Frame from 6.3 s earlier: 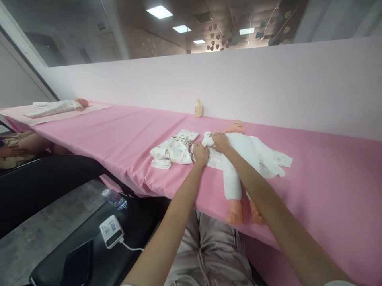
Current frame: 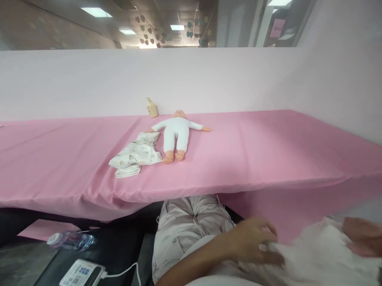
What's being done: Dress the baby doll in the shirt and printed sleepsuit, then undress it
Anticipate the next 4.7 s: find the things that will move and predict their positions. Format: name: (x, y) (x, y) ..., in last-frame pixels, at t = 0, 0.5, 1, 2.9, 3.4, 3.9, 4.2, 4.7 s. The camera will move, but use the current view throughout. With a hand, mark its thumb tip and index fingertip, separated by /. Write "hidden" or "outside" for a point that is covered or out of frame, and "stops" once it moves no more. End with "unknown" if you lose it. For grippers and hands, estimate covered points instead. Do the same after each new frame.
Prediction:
white baby shirt with grey print: (316, 254) (239, 237) (237, 228) (216, 218) (240, 227) (225, 224) (222, 201) (224, 211)
left hand: (283, 267)/(275, 254) (235, 220)/(239, 222) (226, 230)/(230, 221) (189, 213)/(192, 221) (176, 260)/(166, 254) (215, 204)/(214, 205) (201, 186)/(205, 187) (218, 191)/(219, 183)

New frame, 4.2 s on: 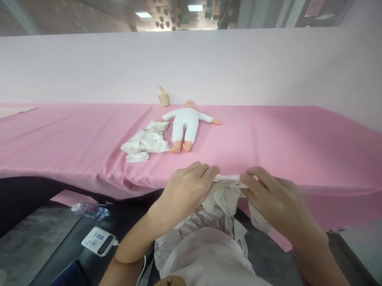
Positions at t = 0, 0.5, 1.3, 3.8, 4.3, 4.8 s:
white baby shirt with grey print: (226, 197) (227, 206) (211, 204) (215, 233) (79, 13) (158, 122)
left hand: (206, 179)/(210, 180) (222, 186)/(225, 178) (210, 189)/(209, 187) unknown
right hand: (251, 182)/(246, 189) (233, 184)/(234, 189) (216, 206)/(222, 188) (211, 221)/(205, 217) (214, 211)/(210, 208) (214, 212)/(212, 208)

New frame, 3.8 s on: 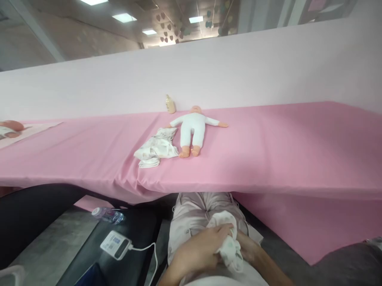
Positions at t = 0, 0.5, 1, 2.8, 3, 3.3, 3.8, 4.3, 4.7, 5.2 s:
white baby shirt with grey print: (228, 238) (100, 42) (166, 128) stops
white baby shirt with orange print: (156, 149) (156, 149) (156, 149) (277, 148) (272, 147) (272, 147) (265, 147) (270, 132) (179, 143) (206, 164)
folded printed sleepsuit: (149, 163) (149, 163) (149, 163) (265, 169) (273, 142) stops
right hand: (223, 226)/(217, 221) (226, 216)/(221, 213) (226, 216)/(223, 212) (284, 158)/(279, 154) (291, 163)/(301, 158) (298, 156)/(314, 150) (272, 152)/(268, 144) (281, 118)/(278, 115) (204, 164)/(206, 171) (198, 152)/(192, 147)

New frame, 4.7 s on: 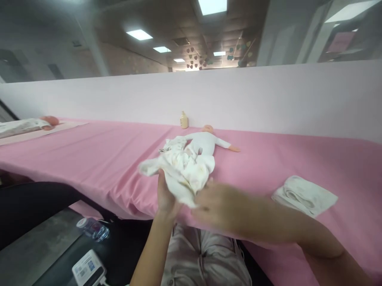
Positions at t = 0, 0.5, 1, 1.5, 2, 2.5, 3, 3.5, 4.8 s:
white baby shirt with orange print: (182, 171) (211, 205) (215, 194) (216, 180) (214, 182) (210, 177) (234, 168) (262, 217) (238, 174)
left hand: (167, 167)/(186, 160) (188, 184)/(213, 182) (202, 182)/(189, 166) (197, 189)/(201, 178) (191, 182)/(188, 190) (166, 183)/(169, 177) (159, 179)/(165, 183) (199, 154)/(200, 158) (211, 146)/(212, 149)
right hand: (208, 206)/(209, 215) (203, 188)/(196, 179) (222, 164)/(212, 175) (218, 155)/(214, 161) (220, 153)/(211, 156) (238, 146)/(217, 147) unknown

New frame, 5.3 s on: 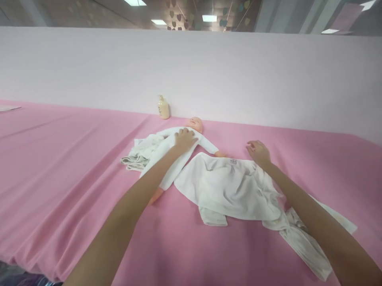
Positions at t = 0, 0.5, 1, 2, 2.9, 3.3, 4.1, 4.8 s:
baby doll with white body: (179, 143) (177, 132) hidden (271, 280) (234, 198) (232, 230) (292, 241) (259, 220)
white baby shirt with orange print: (230, 189) (230, 189) (230, 189) (230, 189) (194, 181) (207, 189) (202, 184) (199, 180)
left hand: (196, 139)/(192, 136) (184, 128)/(172, 124) (233, 164)/(213, 119) (239, 202)/(226, 173) (221, 187)/(217, 184) (200, 172)/(201, 174) (205, 164)/(203, 159) (200, 151)/(204, 151)
right hand: (247, 147)/(245, 146) (184, 129)/(187, 132) (247, 144)/(248, 135) (250, 188)/(253, 174) (206, 161)/(201, 154) (208, 163)/(208, 155) (215, 158)/(218, 153) (210, 154)/(209, 152)

